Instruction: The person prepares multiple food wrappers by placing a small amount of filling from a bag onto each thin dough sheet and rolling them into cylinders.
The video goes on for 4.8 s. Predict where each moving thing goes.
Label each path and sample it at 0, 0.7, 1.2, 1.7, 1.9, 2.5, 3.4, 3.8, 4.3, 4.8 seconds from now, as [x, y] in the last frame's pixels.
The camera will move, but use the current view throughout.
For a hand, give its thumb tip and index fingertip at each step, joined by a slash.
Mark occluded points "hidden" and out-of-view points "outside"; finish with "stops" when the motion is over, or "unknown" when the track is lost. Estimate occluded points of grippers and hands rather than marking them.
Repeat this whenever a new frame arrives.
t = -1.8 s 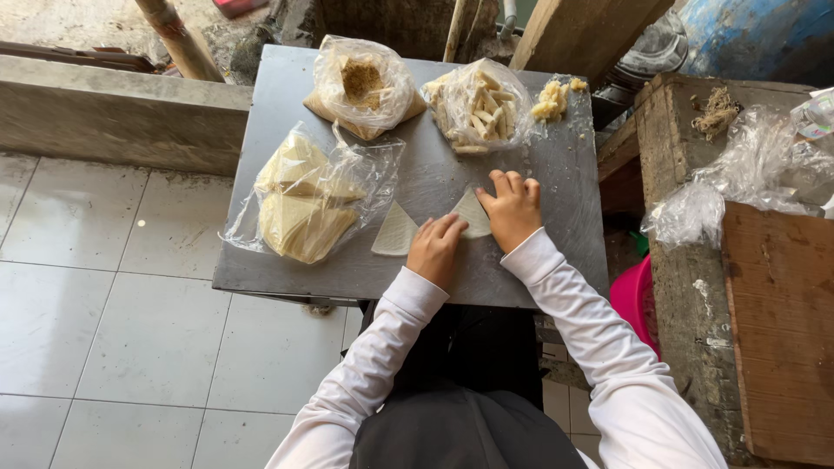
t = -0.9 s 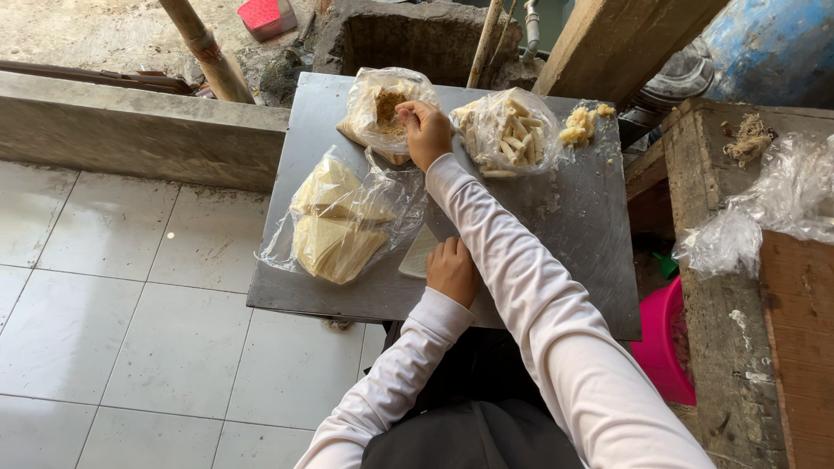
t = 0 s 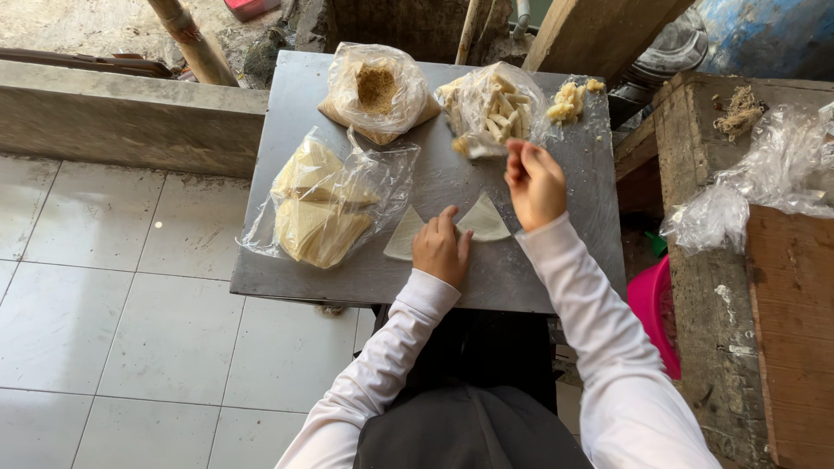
triangular dough wrapper: [483, 220] [483, 220] [483, 220] [483, 220] [485, 223] [482, 215] [472, 213] [479, 210] [480, 207] [477, 203]
small clear plastic spoon: [480, 147] [498, 229] [436, 88] hidden hidden hidden hidden hidden hidden hidden
left hand: [469, 233]/[454, 208] [457, 231]/[451, 206] [464, 226]/[457, 205] [468, 226]/[464, 202] [474, 228]/[470, 203] [476, 227]/[478, 205] [478, 217]/[465, 190] [479, 217]/[477, 206] [477, 213]/[476, 204] [474, 204]/[473, 194]
right hand: [529, 146]/[514, 144] [530, 232]/[520, 230] [475, 88]/[453, 91] [487, 162]/[499, 140] [507, 234]/[517, 224] [487, 236]/[485, 226] [482, 219]/[491, 211] [483, 220]/[488, 216] [484, 218]/[487, 215] [481, 210]/[487, 206]

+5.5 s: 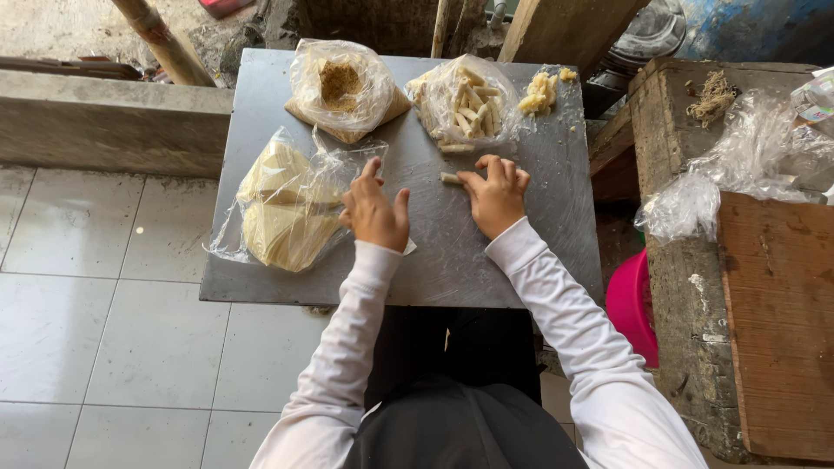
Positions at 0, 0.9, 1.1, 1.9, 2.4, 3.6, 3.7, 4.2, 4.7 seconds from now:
triangular dough wrapper: [409, 246] [394, 236] [424, 218] [453, 230] stops
left hand: [406, 194]/[375, 161] [379, 239]/[366, 206] [416, 222]/[412, 195] [434, 228]/[424, 202] [434, 229]/[425, 204] stops
right hand: [469, 189]/[462, 178] [573, 117]/[560, 101] [560, 124]/[543, 114] [487, 209]/[461, 206] [475, 209]/[459, 199] [435, 168]/[435, 137] [400, 133]/[407, 97] [339, 97]/[340, 92] [373, 85]/[369, 93]

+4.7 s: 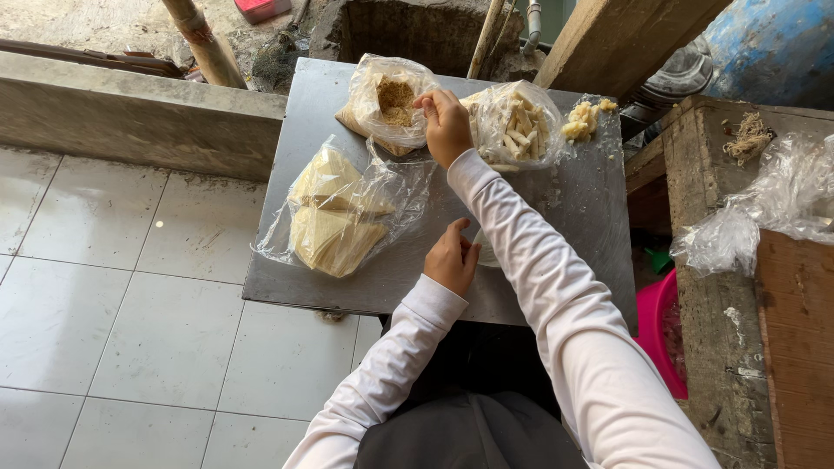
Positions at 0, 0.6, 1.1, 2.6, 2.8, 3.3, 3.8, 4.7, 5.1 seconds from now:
triangular dough wrapper: [485, 250] [485, 250] [485, 250] [485, 250] [485, 250] [485, 250] [498, 241] stops
small clear plastic spoon: [408, 107] [414, 96] [499, 205] [532, 230] [500, 155] [411, 98] stops
left hand: [477, 245]/[466, 221] [478, 247]/[465, 221] [472, 250]/[462, 223] [458, 247]/[458, 223] [460, 248]/[460, 223] [470, 250]/[465, 223] [484, 249]/[476, 220] [482, 254]/[491, 240] [485, 263]/[493, 241]
right hand: [424, 97]/[419, 104] [459, 94]/[442, 96] [549, 198]/[532, 200] [574, 235]/[556, 233] [547, 159]/[526, 155] [473, 136]/[491, 98] [513, 259]/[519, 256] [493, 266]/[491, 252] [494, 255]/[493, 250]

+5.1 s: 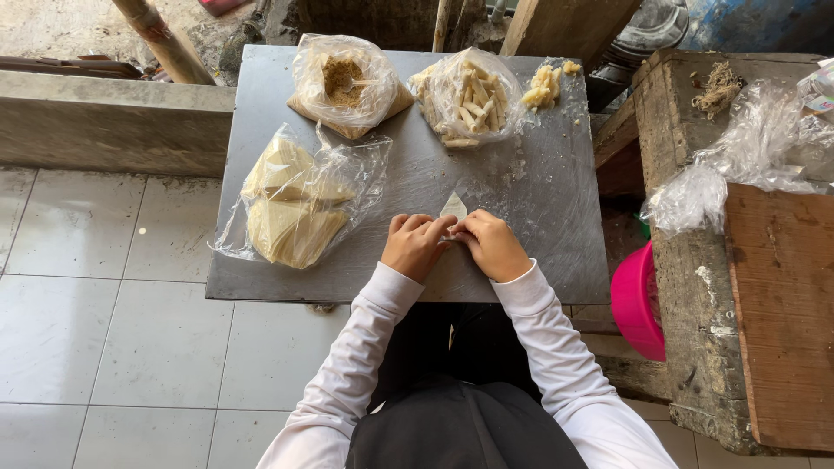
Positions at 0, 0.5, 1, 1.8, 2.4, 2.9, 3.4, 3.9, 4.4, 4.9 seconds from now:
triangular dough wrapper: [453, 214] [448, 209] [454, 205] [452, 206] [448, 199] [450, 186] hidden hidden hidden hidden
clear plastic bag of dough wrappers: [298, 199] [298, 199] [298, 199] [298, 199] [298, 199] [298, 199] [298, 199] [286, 211] [290, 224] [284, 218]
left hand: [448, 243]/[452, 220] [443, 220]/[442, 197] [444, 222]/[455, 203] [446, 215]/[443, 198] [444, 203]/[425, 174] [438, 191]/[436, 160] [431, 182]/[418, 157] [302, 219]/[248, 201] [361, 247]/[324, 220] [319, 259]/[302, 238]
right hand: [457, 234]/[455, 229] [452, 221]/[457, 212] [457, 228]/[464, 219] [456, 218]/[463, 214] [452, 199]/[463, 187] [474, 182]/[458, 179] [469, 141]/[473, 127] [361, 145]/[356, 140] [377, 294]/[368, 283] [357, 240]/[342, 238]

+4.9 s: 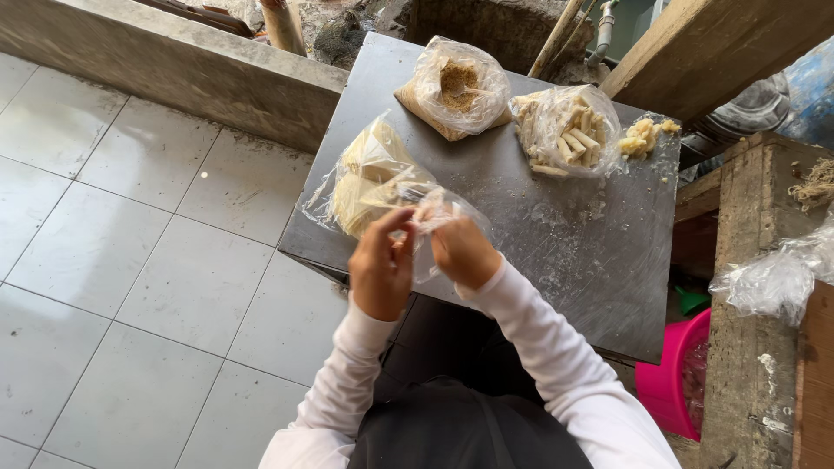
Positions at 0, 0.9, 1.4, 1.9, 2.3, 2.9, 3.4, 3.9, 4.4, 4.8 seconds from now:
clear plastic bag of dough wrappers: [378, 189] [369, 189] [371, 186] [378, 188] [373, 190] [366, 181] [379, 179] [355, 171] [376, 178] [376, 178]
small stack of dough wrappers: hidden hidden hidden [409, 211] [578, 247] [566, 257] [560, 257] [555, 261] [547, 262] [523, 266]
left hand: [411, 234]/[406, 209] [371, 231]/[362, 208] [375, 235]/[368, 212] [399, 237]/[381, 205] [442, 230]/[485, 195] [434, 134]/[419, 117] [468, 251]/[489, 210] [413, 137]/[402, 133] [475, 144]/[464, 114] [495, 252]/[506, 211]
right hand: [432, 229]/[418, 224] [376, 205]/[375, 197] [379, 211]/[379, 203] [417, 202]/[415, 193] [617, 235]/[611, 223] [601, 248]/[595, 238] [594, 249]/[588, 240] [587, 255]/[582, 245] [582, 250]/[572, 241] [556, 253]/[542, 246]

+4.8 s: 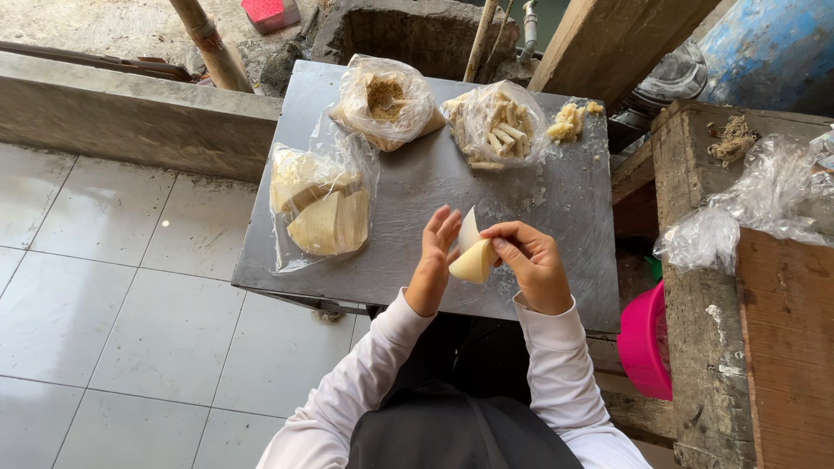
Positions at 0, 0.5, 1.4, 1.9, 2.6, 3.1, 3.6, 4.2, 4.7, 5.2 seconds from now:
small stack of dough wrappers: [473, 258] [459, 258] [448, 270] [449, 249] [434, 221] [396, 223] [402, 224] stops
triangular dough wrapper: hidden hidden hidden hidden [481, 191] [481, 223] stops
left hand: [437, 249]/[450, 208] [403, 247]/[466, 241] [399, 235]/[459, 244] [410, 234]/[452, 224] [433, 218]/[427, 197] [447, 235]/[444, 206] [475, 248]/[476, 229] stops
right hand: [498, 240]/[485, 236] [479, 239]/[468, 234] [483, 260]/[471, 261] [447, 278]/[451, 252] [503, 188]/[500, 183] [504, 217]/[494, 204] [567, 148]/[553, 147] [568, 162]/[550, 147] [552, 192]/[523, 181] [513, 201]/[498, 191]

